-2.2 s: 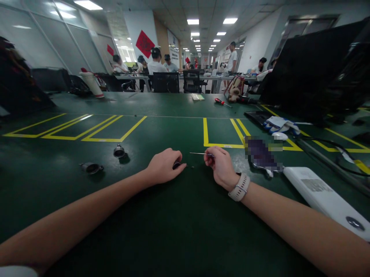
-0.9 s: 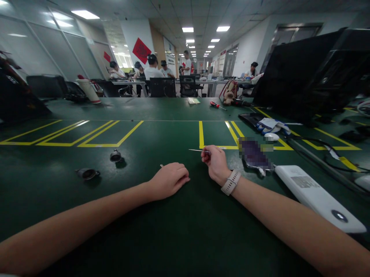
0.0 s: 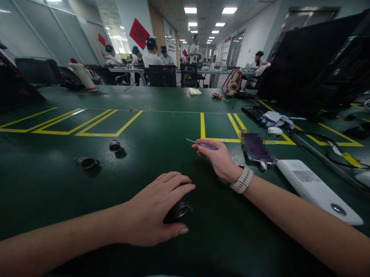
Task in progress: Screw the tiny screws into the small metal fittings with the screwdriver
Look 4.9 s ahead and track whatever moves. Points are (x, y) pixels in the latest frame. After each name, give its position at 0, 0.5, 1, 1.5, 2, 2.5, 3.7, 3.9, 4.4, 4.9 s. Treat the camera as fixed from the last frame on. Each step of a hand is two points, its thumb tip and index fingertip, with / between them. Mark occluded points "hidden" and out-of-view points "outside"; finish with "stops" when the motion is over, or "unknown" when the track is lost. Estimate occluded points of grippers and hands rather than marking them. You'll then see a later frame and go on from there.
purple-handled screwdriver: (203, 145) (209, 178) (210, 190) (210, 204) (204, 205) (206, 201) (205, 207) stops
small metal fitting: (180, 209) (168, 179) (176, 155) (176, 166) (178, 172) (176, 174) (176, 166) (177, 169) (178, 177) (178, 177)
left hand: (185, 229)/(199, 193) (170, 189)/(176, 174) (178, 160)/(181, 147) (178, 170)/(181, 157) (182, 175)/(185, 163) (181, 174)/(183, 166) (181, 171)/(182, 158) (182, 173)/(184, 160) (184, 178)/(187, 169) (183, 179)/(188, 169)
right hand: (197, 146)/(196, 142) (200, 165)/(205, 181) (190, 187)/(202, 203) (192, 201)/(191, 205) (189, 199)/(187, 201) (191, 195)/(187, 196) (189, 202)/(183, 204) (193, 198)/(182, 195) stops

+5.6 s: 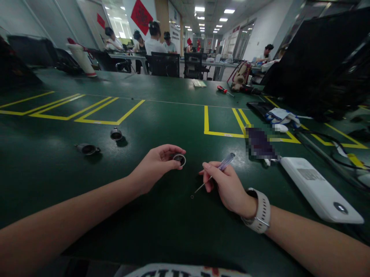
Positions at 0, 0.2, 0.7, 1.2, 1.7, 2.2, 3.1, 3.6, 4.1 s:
purple-handled screwdriver: (217, 169) (216, 172) (211, 198) (217, 195) (215, 196) (212, 200) (199, 139) (202, 151) (199, 150)
small metal fitting: (179, 160) (181, 155) (181, 153) (185, 163) (185, 170) (183, 171) (180, 135) (179, 139) (177, 138)
left hand: (184, 164)/(185, 152) (184, 159)/(185, 148) (182, 155)/(183, 147) (187, 167)/(189, 155) (188, 170)/(194, 162) (186, 169)/(194, 162) (187, 139)/(182, 133) (188, 142)/(182, 142) (189, 140)/(180, 141)
right hand: (203, 164)/(204, 182) (200, 167)/(203, 185) (191, 191)/(199, 203) (197, 185)/(192, 184) (196, 186)/(190, 184) (195, 187)/(188, 186) (204, 138)/(196, 138) (195, 151)/(189, 150) (193, 151)/(185, 148)

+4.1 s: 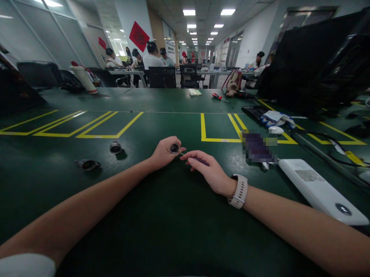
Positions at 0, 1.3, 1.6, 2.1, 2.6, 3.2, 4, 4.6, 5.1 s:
small metal fitting: (174, 148) (179, 153) stops
right hand: (189, 160)/(182, 158) (194, 156)/(190, 163) (197, 156)/(193, 165) (196, 156)/(192, 164) (195, 157)/(192, 165) (195, 156)/(190, 162) (194, 156)/(188, 158) (196, 154)/(189, 156) (197, 153)/(190, 155)

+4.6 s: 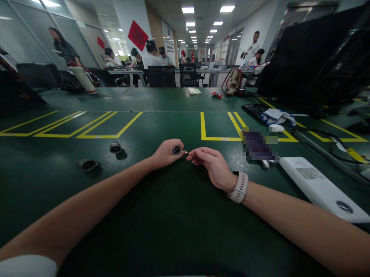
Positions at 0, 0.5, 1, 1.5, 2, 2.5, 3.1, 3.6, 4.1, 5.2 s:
purple-handled screwdriver: (192, 154) (192, 154) (195, 156) (196, 157) (197, 161) (191, 155) (191, 155) (192, 155) (193, 154) (196, 157)
right hand: (196, 153)/(189, 155) (197, 152)/(190, 154) (199, 151)/(194, 156) (201, 152)/(197, 158) (189, 159)/(184, 163) (193, 155)/(187, 158) (194, 153)/(188, 156) (197, 151)/(191, 155) (197, 151)/(192, 155) (198, 153)/(196, 159)

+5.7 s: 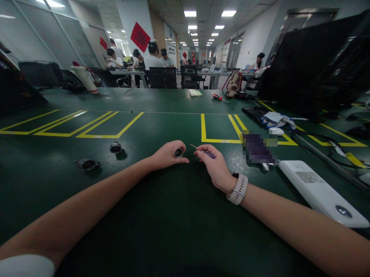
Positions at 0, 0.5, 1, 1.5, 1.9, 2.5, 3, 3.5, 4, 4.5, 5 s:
purple-handled screwdriver: (204, 152) (196, 154) (170, 143) (201, 131) (206, 129) (205, 120) (213, 158) (214, 168) (215, 171) (211, 185) (211, 189)
small metal fitting: (178, 153) (180, 157) hidden hidden hidden hidden (209, 129) stops
small metal fitting: (116, 148) (116, 148) (116, 148) (123, 151) (130, 153) (140, 158) (183, 166) (169, 153) (170, 153) (176, 154) (179, 159)
left hand: (190, 161)/(183, 154) (191, 170)/(189, 153) (140, 112)/(138, 117) (128, 137)/(122, 136) (130, 143)/(123, 146) (158, 166)/(154, 171) (201, 183)/(199, 185) (177, 157)/(183, 147) (177, 161)/(182, 147) (185, 161)/(185, 149) (187, 165)/(188, 154)
right hand: (198, 152)/(197, 150) (187, 156)/(186, 152) (171, 158)/(168, 155) (201, 132)/(198, 132) (206, 129)/(205, 128) (200, 121)/(197, 121) (203, 149)/(203, 160) (199, 158)/(201, 174) (195, 164)/(203, 182) (193, 177)/(201, 189) (192, 181)/(192, 183)

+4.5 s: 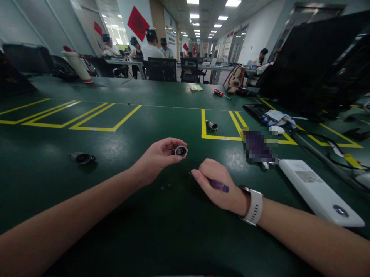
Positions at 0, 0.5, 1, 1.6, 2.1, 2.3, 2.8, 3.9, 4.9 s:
purple-handled screwdriver: (213, 183) (212, 188) (210, 190) (203, 193) (200, 182) (198, 185) (206, 186) (209, 184) (202, 183)
small metal fitting: (180, 152) (182, 156) (181, 160) (182, 163) (176, 153) (176, 152) (180, 152) (181, 161) (175, 149)
left hand: (186, 158)/(186, 145) (187, 162)/(188, 151) (187, 161)/(187, 154) (186, 163)/(187, 157) (182, 155)/(181, 148) (183, 157)/(181, 147) (184, 158)/(180, 146) (186, 160)/(189, 154) (181, 154)/(178, 143)
right hand: (194, 175)/(202, 187) (193, 179)/(192, 181) (191, 181)/(191, 183) (187, 184)/(188, 185) (185, 183)/(184, 193) (182, 187)/(182, 195) (183, 185)/(193, 202) (192, 174)/(190, 179) (182, 181)/(182, 193)

